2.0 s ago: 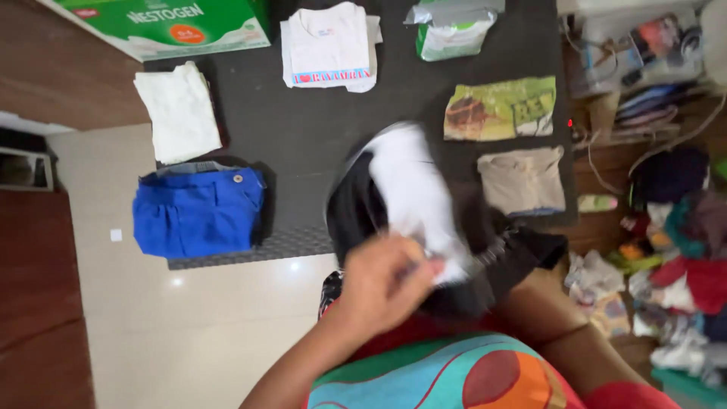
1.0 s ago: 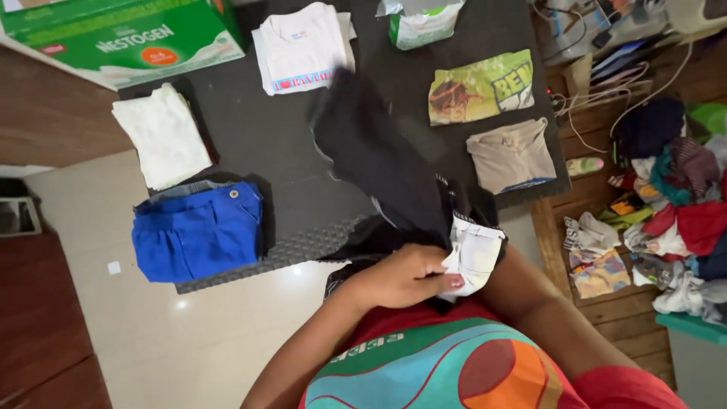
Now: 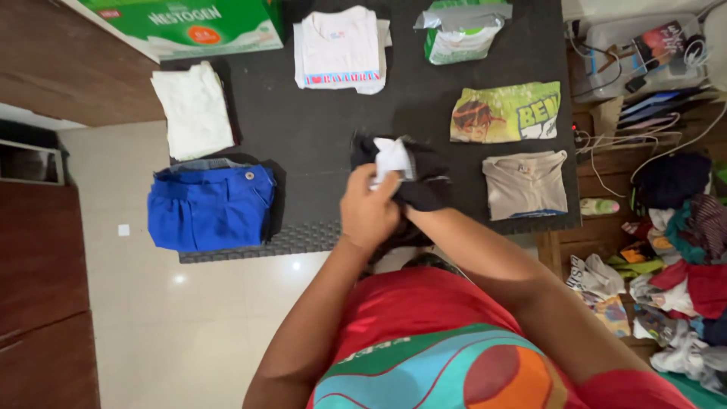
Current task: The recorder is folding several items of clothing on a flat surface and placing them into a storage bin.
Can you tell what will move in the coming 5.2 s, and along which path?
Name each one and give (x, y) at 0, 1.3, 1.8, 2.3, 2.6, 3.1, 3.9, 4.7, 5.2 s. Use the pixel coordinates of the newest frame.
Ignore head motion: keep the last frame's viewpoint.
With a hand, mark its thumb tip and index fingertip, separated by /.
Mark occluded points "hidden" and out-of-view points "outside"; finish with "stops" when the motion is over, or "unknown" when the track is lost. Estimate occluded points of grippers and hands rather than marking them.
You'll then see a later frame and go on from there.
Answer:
black trousers: (403, 187) (352, 193) (393, 194) (412, 212) (394, 197) (420, 221) (439, 219) (473, 211) (429, 213)
left hand: (388, 197)/(398, 173) (372, 242)/(363, 249) (313, 190)/(296, 174) (316, 212)/(298, 199) (296, 192)/(314, 184) (429, 273)/(440, 202) (445, 269)/(441, 268) (513, 261)/(485, 261) (390, 211)/(377, 195)
right hand: (376, 246)/(378, 231) (401, 202)/(391, 187) (455, 190)/(446, 176) (501, 190)/(488, 178) (494, 157)/(484, 155) (413, 200)/(407, 185) (415, 195)/(412, 184) (500, 296)/(490, 274) (564, 207)/(553, 188)

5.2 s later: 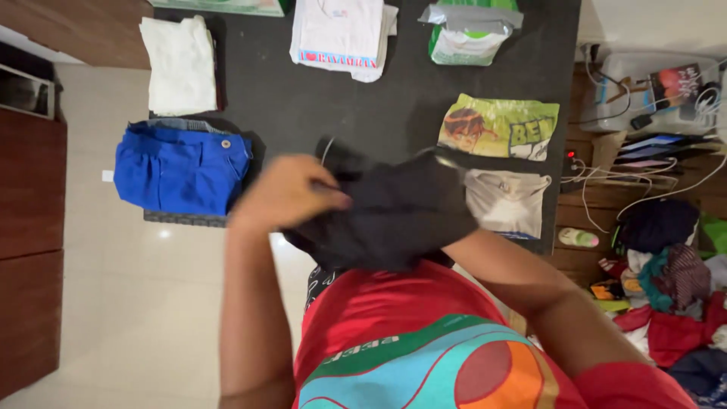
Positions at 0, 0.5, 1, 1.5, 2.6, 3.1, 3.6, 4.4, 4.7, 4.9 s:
black trousers: (386, 214) (383, 190) (287, 160) (288, 155) (370, 161) (362, 148) (323, 168) (271, 141) (332, 195) (370, 166)
left hand: (344, 204)/(336, 186) (230, 122)/(226, 126) (250, 134)/(251, 113) (238, 148)/(231, 134) (351, 166)/(344, 150) (332, 172)/(331, 173) (271, 168)/(280, 148) (50, 117)/(10, 102) (163, 100)/(143, 79) (224, 99)/(200, 81)
right hand: (522, 232)/(516, 211) (548, 230)/(555, 204) (329, 185)/(327, 157) (344, 136)/(343, 118) (350, 231)/(357, 224) (338, 193)/(330, 180) (333, 184)/(343, 160) (427, 184)/(445, 180) (496, 184)/(518, 168) (456, 144)/(483, 121)

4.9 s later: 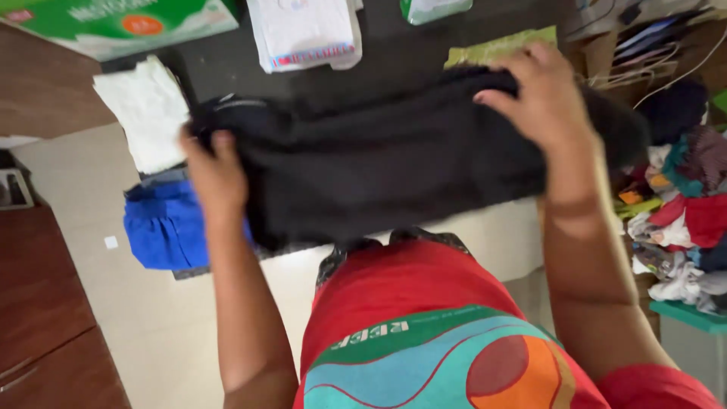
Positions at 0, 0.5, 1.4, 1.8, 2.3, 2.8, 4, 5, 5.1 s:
black trousers: (398, 159) (392, 127) (381, 147) (375, 146) (380, 143) (396, 140) (417, 140) (398, 127) (402, 134)
left hand: (224, 141)/(193, 130) (290, 194)/(288, 199) (341, 206)/(328, 180) (223, 187)/(266, 160) (385, 186)/(379, 186) (406, 192)/(403, 182) (495, 134)/(488, 105) (424, 164)/(419, 157) (464, 187)/(466, 161)
right hand: (479, 106)/(501, 73) (444, 177)/(452, 149) (489, 143)/(497, 150) (358, 226)/(351, 200) (509, 168)/(522, 175) (557, 104)/(572, 101) (527, 131)/(532, 101) (484, 143)/(480, 111) (550, 136)/(527, 117)

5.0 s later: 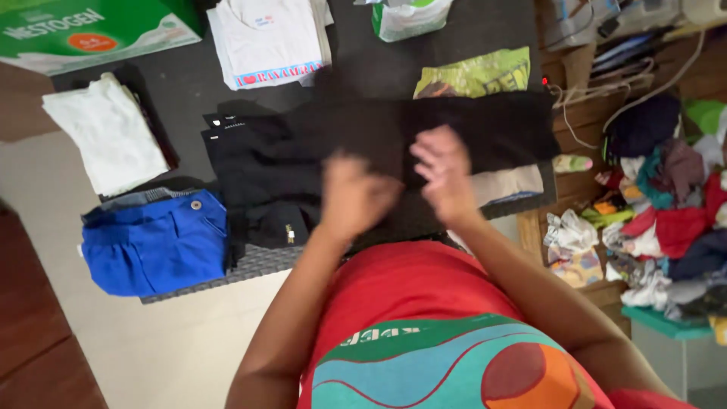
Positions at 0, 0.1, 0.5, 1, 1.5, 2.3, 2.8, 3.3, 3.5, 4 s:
black trousers: (358, 153) (362, 159) (382, 162) (392, 157) (397, 158) (397, 149) (384, 152) (381, 151) (382, 165) (380, 168)
left hand: (385, 191)/(380, 183) (424, 217)/(426, 191) (361, 201)/(361, 177) (416, 178)/(405, 144) (416, 180)/(404, 145) (380, 127)/(369, 99) (298, 228)/(302, 231) (256, 223)/(245, 204) (265, 238)/(254, 233) (262, 239)/(252, 247)
right hand: (445, 172)/(443, 136) (513, 162)/(494, 138) (542, 167)/(555, 167) (502, 163)/(507, 160) (640, 117)/(626, 115) (547, 133)/(578, 97) (490, 177)/(488, 180) (449, 182)/(440, 171) (451, 189)/(442, 178) (268, 177)/(263, 170)

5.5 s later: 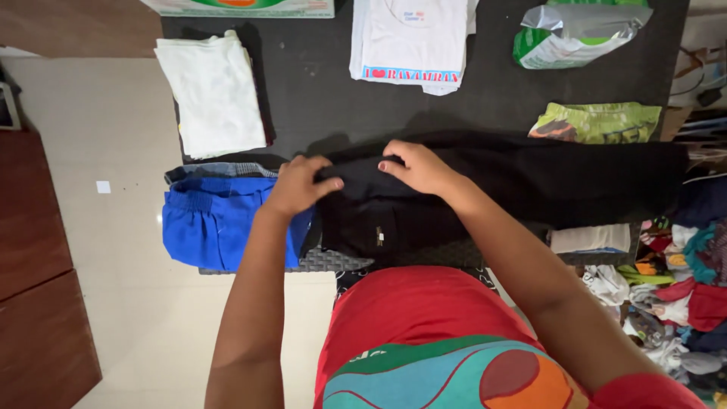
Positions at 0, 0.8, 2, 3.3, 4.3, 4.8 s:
black trousers: (477, 191) (486, 194) (504, 193) (497, 185) (443, 189) (429, 197)
left hand: (341, 184)/(329, 167) (401, 192)/(387, 154) (525, 187)/(528, 164) (566, 218)/(566, 163) (394, 188)/(396, 188) (393, 197)/(376, 183)
right hand: (381, 166)/(386, 157) (466, 168)/(485, 157) (652, 185)/(669, 179) (655, 176)/(669, 173) (505, 265)/(496, 228) (472, 256)/(472, 216)

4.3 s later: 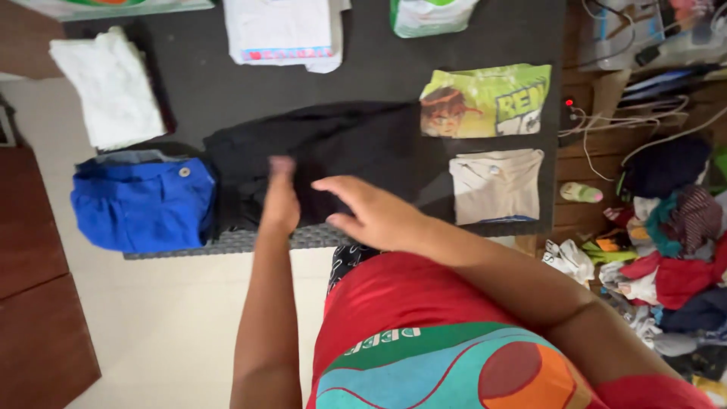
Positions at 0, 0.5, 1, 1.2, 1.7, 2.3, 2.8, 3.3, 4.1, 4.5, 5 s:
black trousers: (318, 159) (311, 169) (297, 162) (296, 164) (306, 164) (303, 172) (287, 176) (314, 180) (324, 179) (325, 184) (286, 199)
left hand: (285, 164)/(299, 166) (280, 172)/(265, 160) (248, 166)/(228, 150) (311, 180)/(293, 147) (332, 189)/(320, 151) (281, 191)/(285, 176) (261, 181)/(257, 181) (289, 185)/(288, 178) (292, 185)/(280, 188) (293, 194)/(280, 203) (230, 199)/(228, 204)
right hand: (334, 221)/(323, 184) (345, 222)/(340, 182) (327, 196)/(332, 159) (338, 177)/(342, 143) (385, 170)/(389, 158) (296, 194)/(302, 182) (279, 193)/(276, 181) (321, 179)/(323, 157) (353, 164)/(369, 148) (357, 157)/(372, 139) (323, 168)/(343, 159)

